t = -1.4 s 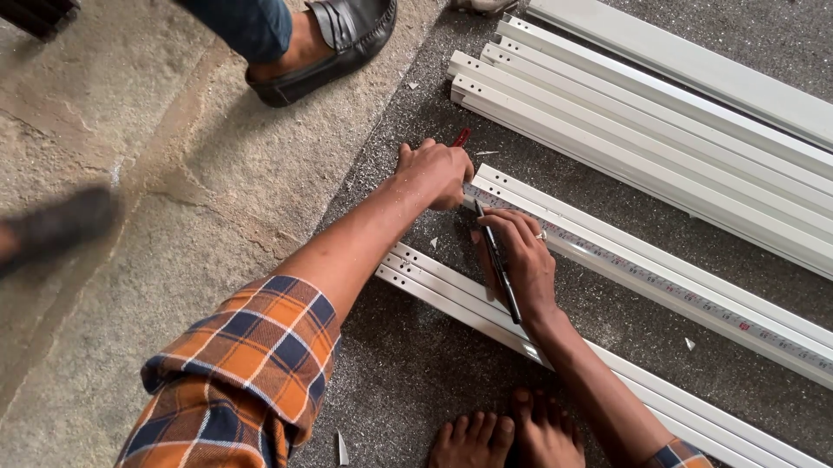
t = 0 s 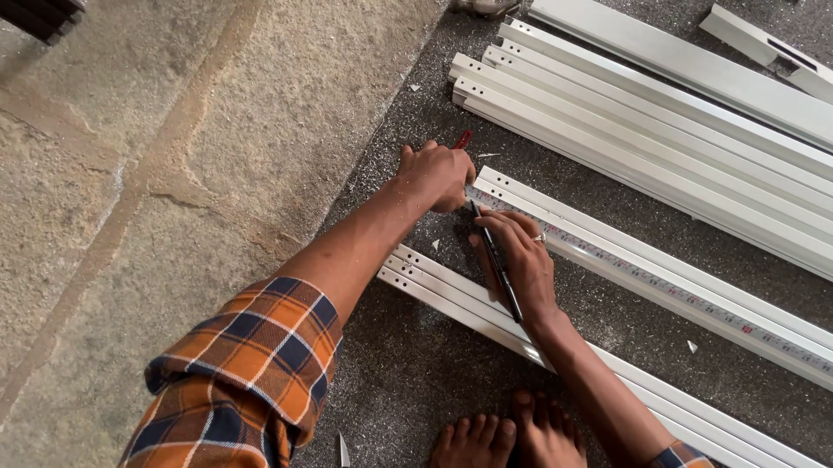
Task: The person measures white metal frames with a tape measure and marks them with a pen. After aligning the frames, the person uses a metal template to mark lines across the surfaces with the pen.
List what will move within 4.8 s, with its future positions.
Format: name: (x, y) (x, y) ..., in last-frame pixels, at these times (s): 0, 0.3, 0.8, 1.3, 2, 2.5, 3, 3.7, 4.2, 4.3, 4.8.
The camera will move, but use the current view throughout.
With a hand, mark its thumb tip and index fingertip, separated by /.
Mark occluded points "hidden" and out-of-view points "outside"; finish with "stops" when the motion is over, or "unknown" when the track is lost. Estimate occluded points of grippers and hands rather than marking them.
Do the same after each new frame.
tape measure with red strap: (469, 191) (470, 191) (471, 191) (473, 192) (469, 193) (488, 180) (627, 213) (674, 254) (651, 259) (664, 267) (701, 293)
black marker pen: (498, 263) (500, 263) (498, 262) (500, 262) (496, 266) (688, 445) outside outside outside outside outside
left hand: (456, 200)/(469, 184) (456, 200)/(471, 183) (454, 199)/(472, 183) (454, 200)/(473, 183) (448, 198)/(470, 187) (503, 202)/(496, 185) (638, 230)/(629, 208) (687, 274)/(670, 254) (666, 276)/(652, 258) (681, 285)/(666, 265) (720, 305)/(711, 286)
right hand: (474, 242)/(479, 224) (474, 242)/(478, 223) (473, 242)/(476, 214) (475, 241)/(477, 215) (474, 245)/(476, 217) (662, 383)/(693, 358) outside outside outside outside outside

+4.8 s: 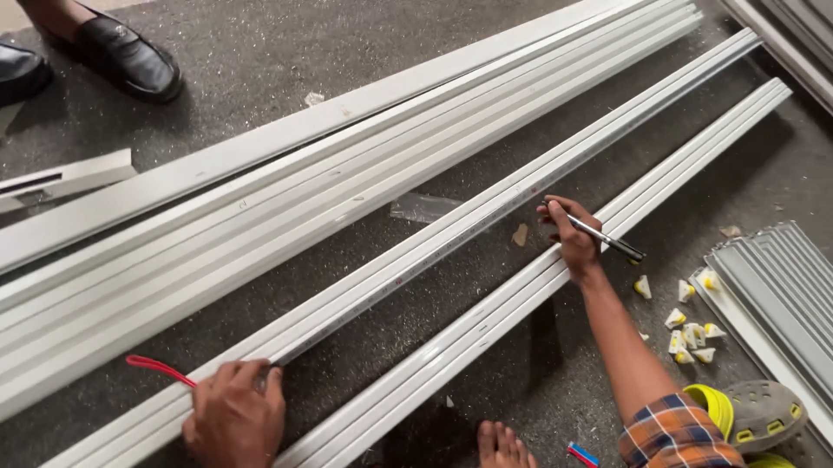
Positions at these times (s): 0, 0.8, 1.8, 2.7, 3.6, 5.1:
tape measure with red strap: (258, 377) (266, 361) (275, 352) (267, 358) (266, 358) (261, 363)
black marker pen: (596, 233) (613, 202) (582, 202) (558, 195) (555, 198) (550, 203)
left hand: (274, 369)/(262, 361) (292, 355)/(277, 349) (296, 347)/(284, 347) (287, 350)/(274, 352) (286, 350)/(274, 352) (280, 355)/(268, 356)
right hand: (554, 202)/(547, 196) (571, 174)/(559, 177) (541, 186)/(533, 180) (515, 200)/(507, 193) (510, 202)/(504, 198) (502, 209)/(498, 203)

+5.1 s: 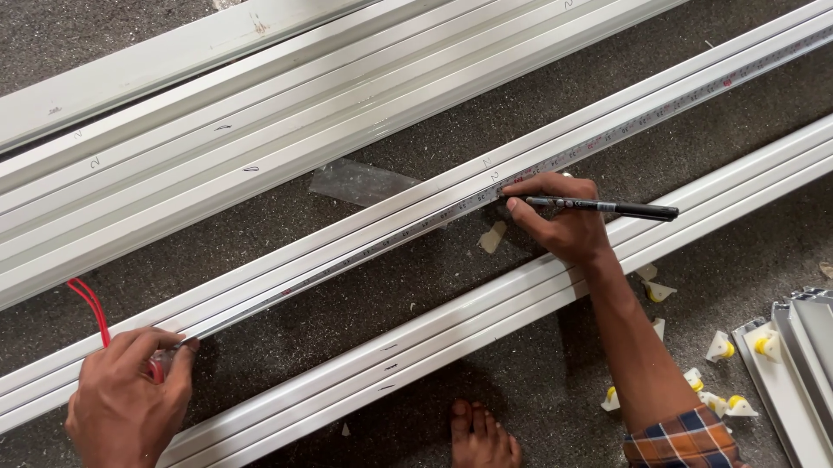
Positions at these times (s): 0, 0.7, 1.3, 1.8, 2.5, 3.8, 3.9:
tape measure with red strap: (163, 360) (159, 364) (156, 368) (154, 372) (156, 374) (217, 400) (230, 395)
black marker pen: (591, 205) (578, 209) (572, 208) (569, 204) (568, 200) (703, 245) (702, 257)
left hand: (189, 351)/(176, 350) (184, 355)/(173, 355) (186, 355)/(172, 355) (185, 357)/(169, 357) (185, 361)/(171, 361) (252, 384)/(244, 385) (264, 381)/(257, 380)
right hand: (511, 201)/(509, 191) (501, 207)/(498, 194) (495, 206)/(491, 193) (495, 208)/(490, 198) (493, 208)/(487, 198) (683, 165)/(656, 161) (690, 173)/(657, 172)

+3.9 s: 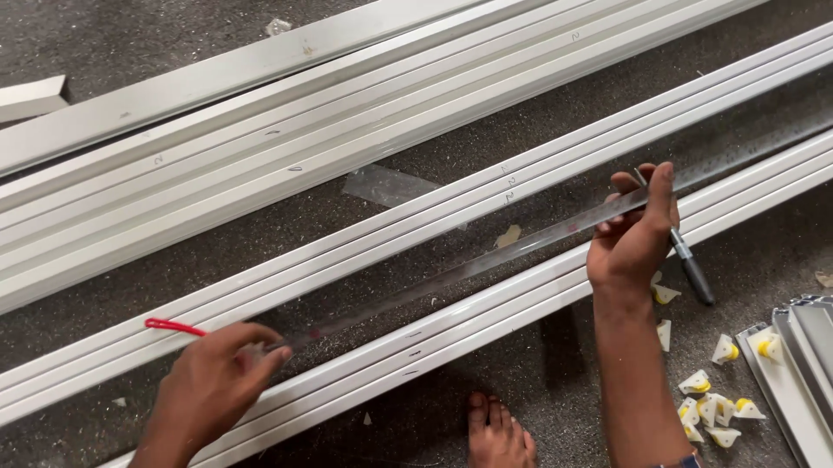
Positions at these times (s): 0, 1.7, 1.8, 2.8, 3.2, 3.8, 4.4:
tape measure with red strap: (255, 354) (551, 361) (314, 369) (239, 329) (369, 278) (594, 205) (625, 225)
black marker pen: (679, 247) (584, 289) hidden hidden (396, 246) (624, 183) (642, 206)
left hand: (280, 353)/(273, 355) outside outside outside outside unknown
right hand: (667, 172)/(639, 174) (545, 295)/(568, 295) (457, 295)/(474, 294) outside (338, 307)/(341, 293) (546, 176)/(577, 185) (567, 195)/(607, 202)

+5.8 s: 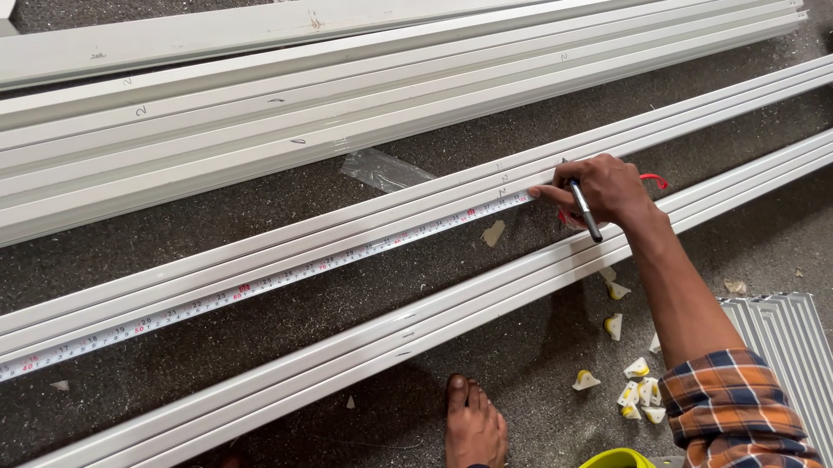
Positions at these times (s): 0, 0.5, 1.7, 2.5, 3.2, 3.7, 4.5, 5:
tape measure with red strap: (578, 213) (580, 215) (584, 263) (602, 326) hidden hidden hidden hidden
black marker pen: (583, 207) (586, 209) (618, 261) (640, 303) (394, 214) (245, 255) (56, 356) (232, 224)
left hand: (462, 383)/(482, 383) (462, 388)/(484, 387) (310, 293)/(315, 285) (405, 251)/(397, 174) (277, 300)/(206, 259) outside outside outside
right hand: (535, 195)/(564, 198) (539, 197)/(568, 201) (549, 236)/(557, 246) (627, 231)/(614, 222) (347, 245)/(326, 248) (166, 349)/(165, 346) (5, 419)/(7, 411) (188, 276)/(175, 278)

